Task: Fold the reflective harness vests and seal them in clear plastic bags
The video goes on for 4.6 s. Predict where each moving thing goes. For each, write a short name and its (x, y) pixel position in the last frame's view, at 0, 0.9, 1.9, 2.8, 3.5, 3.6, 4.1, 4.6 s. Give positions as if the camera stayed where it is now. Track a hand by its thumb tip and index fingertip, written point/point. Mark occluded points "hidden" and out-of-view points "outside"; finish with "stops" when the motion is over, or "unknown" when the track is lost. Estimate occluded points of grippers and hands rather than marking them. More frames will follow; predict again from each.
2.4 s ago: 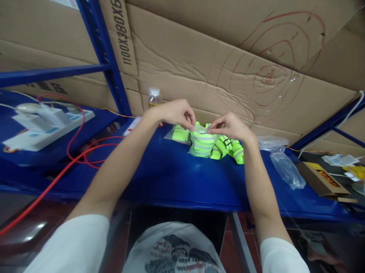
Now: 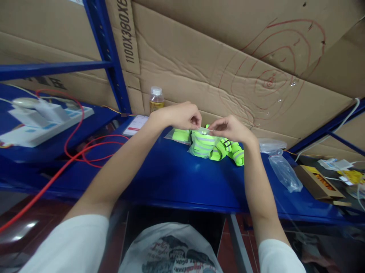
neon vest in clear plastic bag: (203, 143) (202, 143) (201, 143) (197, 141) (197, 140) (197, 141) (200, 137) (204, 134)
left hand: (194, 128)/(197, 130) (195, 129)/(200, 131) (201, 130)/(201, 131) (200, 128)/(202, 130) (203, 127)/(202, 127) (201, 127)/(201, 127) (202, 124)/(202, 122) (209, 117)/(206, 117)
right hand: (207, 136)/(208, 133) (210, 136)/(212, 135) (214, 136)/(219, 136) (207, 131)/(209, 131) (206, 129)/(210, 129) (207, 129)/(211, 129) (205, 124)/(211, 126) (209, 117)/(212, 119)

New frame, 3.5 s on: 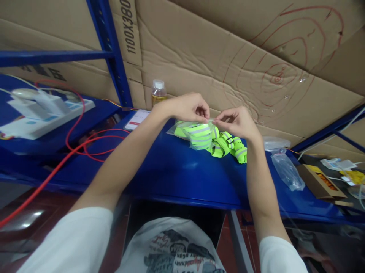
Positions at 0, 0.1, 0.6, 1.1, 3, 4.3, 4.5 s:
neon vest in clear plastic bag: (200, 136) (201, 137) (203, 133) (208, 130) (194, 125) (195, 121) (191, 119)
empty clear plastic bag: (276, 143) (276, 143) (276, 143) (276, 143) (276, 143) (276, 135) (271, 119)
left hand: (206, 123)/(205, 123) (205, 123)/(205, 123) (206, 119)/(205, 118) (213, 112)/(210, 112) (190, 135)/(200, 123) (193, 141)/(198, 128) (192, 146)/(200, 139)
right hand: (210, 125)/(214, 125) (211, 125)/(214, 125) (209, 120)/(215, 122) (215, 112)/(217, 115) (197, 131)/(196, 129) (268, 137)/(266, 135) (255, 130)/(253, 127)

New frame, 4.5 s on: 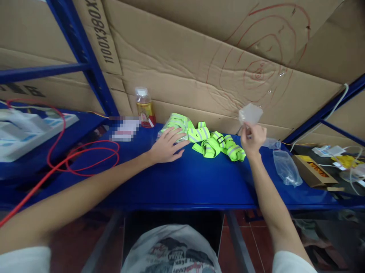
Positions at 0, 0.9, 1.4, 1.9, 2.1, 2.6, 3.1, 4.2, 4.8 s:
empty clear plastic bag: (251, 115) (239, 147) stops
neon reflective harness vest: (209, 146) (206, 148) (221, 136) (189, 153) (190, 151) (182, 146) (178, 162) (192, 160) (195, 149)
left hand: (183, 149)/(190, 142) (182, 149)/(187, 140) (189, 153)/(193, 138) (197, 157)/(194, 139) (190, 147)/(185, 133) (174, 132)/(177, 122) (174, 155)/(183, 146) (192, 159)/(193, 139) (175, 140)/(176, 143)
right hand: (244, 127)/(241, 124) (205, 153)/(207, 143) (233, 129)/(230, 126) (204, 151)/(197, 141) (203, 149)/(203, 137) (222, 143)/(222, 141) (241, 128)/(239, 136) (191, 161)/(199, 155) (205, 146)/(220, 146)

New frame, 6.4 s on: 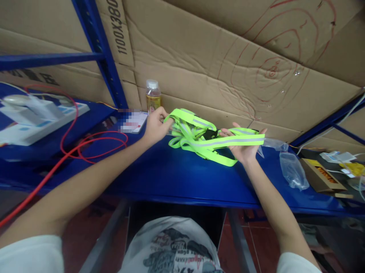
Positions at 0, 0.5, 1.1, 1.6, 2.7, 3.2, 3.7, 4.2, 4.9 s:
neon reflective harness vest: (205, 138) (202, 148) (199, 155) (197, 147) (231, 136) (239, 132) (220, 97) (191, 96) (199, 136)
right hand: (264, 128)/(231, 126) (236, 134)/(235, 129) (239, 147)/(225, 135) (189, 127)/(195, 125) (329, 59)/(307, 52) outside/(342, 67) (333, 72)/(319, 81) (300, 77)/(288, 99) (215, 133)/(201, 114)

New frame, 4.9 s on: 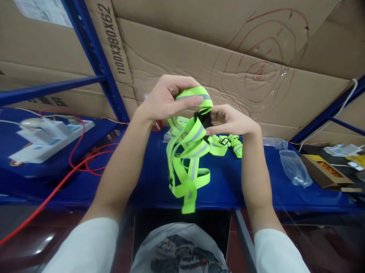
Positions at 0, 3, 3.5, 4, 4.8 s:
neon reflective harness vest: (191, 140) hidden (201, 131) (197, 131) (196, 134)

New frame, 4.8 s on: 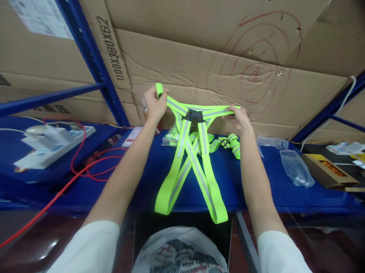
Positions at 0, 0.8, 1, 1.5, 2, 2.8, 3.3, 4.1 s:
neon reflective harness vest: (194, 136) (195, 124) (193, 132) (193, 136) (192, 145) (188, 167) (185, 188) (187, 194)
left hand: (168, 91)/(162, 95) (127, 28)/(138, 69) (160, 53)/(149, 69) (169, 65)/(165, 64) (173, 64)/(173, 69) (191, 130)/(193, 130) (191, 156)/(193, 156) unknown
right hand: (223, 106)/(230, 107) (224, 84)/(227, 77) (245, 76)/(232, 74) (231, 81)/(229, 66) (240, 74)/(238, 71) (209, 123)/(204, 127) (202, 164)/(196, 145) (198, 165)/(195, 154)

